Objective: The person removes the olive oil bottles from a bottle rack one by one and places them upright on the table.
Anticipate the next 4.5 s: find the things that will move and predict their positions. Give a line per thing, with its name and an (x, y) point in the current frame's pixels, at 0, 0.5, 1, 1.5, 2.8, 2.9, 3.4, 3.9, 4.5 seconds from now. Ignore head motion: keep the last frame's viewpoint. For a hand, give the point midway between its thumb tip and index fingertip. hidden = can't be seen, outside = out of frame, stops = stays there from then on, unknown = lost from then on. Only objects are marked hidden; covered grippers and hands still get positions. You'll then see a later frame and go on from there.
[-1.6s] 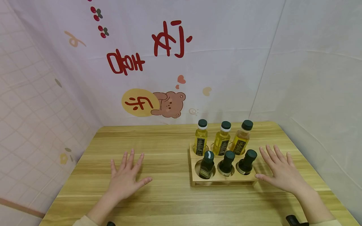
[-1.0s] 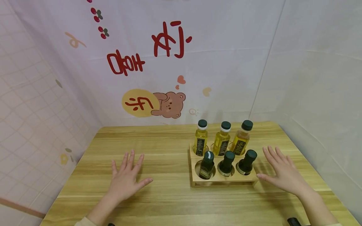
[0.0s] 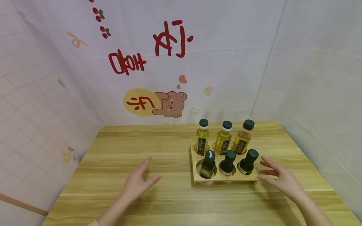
dark green square olive oil bottle with white-marked cap: (208, 165) (208, 165) (208, 165) (208, 165) (208, 165) (208, 165) (209, 165) (207, 163) (195, 150)
left hand: (155, 167) (165, 167) (179, 167) (191, 165) (212, 156) (212, 156) (214, 157) (212, 154) (197, 140)
right hand: (261, 166) (259, 169) (256, 172) stops

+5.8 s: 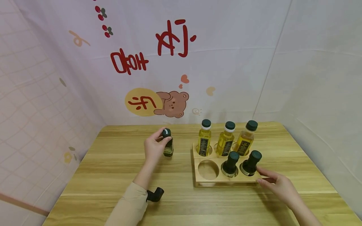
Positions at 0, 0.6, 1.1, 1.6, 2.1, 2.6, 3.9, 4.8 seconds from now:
dark green square olive oil bottle with white-marked cap: (168, 143) (158, 140) (151, 140) (145, 140) stops
left hand: (169, 132) (158, 128) (149, 128) (143, 128) (140, 127) (140, 128) (137, 134) (167, 146)

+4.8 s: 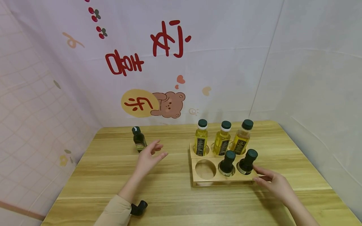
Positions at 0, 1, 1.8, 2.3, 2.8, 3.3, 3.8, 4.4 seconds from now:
left hand: (164, 147) (198, 159) (222, 158) (231, 158) (233, 157) stops

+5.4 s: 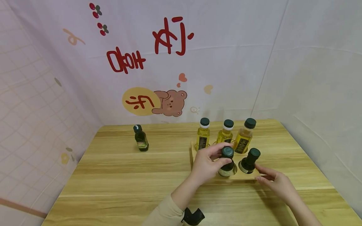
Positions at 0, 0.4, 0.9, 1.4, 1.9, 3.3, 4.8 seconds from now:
dark green round olive oil bottle: (226, 162) (216, 160) (199, 153) (180, 149) (168, 150) (140, 153) (137, 151)
left hand: (233, 153) (222, 151) (203, 144) (183, 139) (169, 140) (137, 142) (134, 140)

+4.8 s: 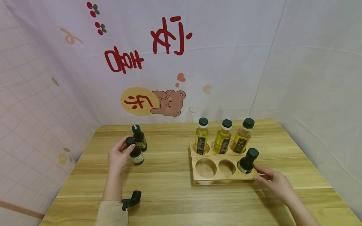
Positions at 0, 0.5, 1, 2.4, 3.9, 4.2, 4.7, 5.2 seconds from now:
left hand: (132, 141) (131, 141) (128, 145) (153, 151) (215, 157) (225, 159) (240, 158) (249, 156)

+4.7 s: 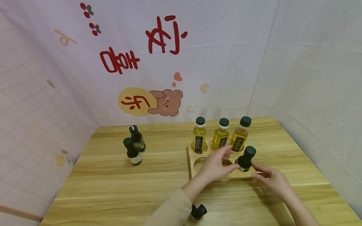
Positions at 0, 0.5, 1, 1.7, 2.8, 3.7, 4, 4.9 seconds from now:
dark green round olive oil bottle: (245, 159) (245, 159) (245, 159) (247, 159) (248, 156) (227, 155) (219, 153) (191, 152)
left hand: (237, 156) (247, 154) (251, 151) (253, 152) (255, 147) (232, 144) (223, 142) (193, 141)

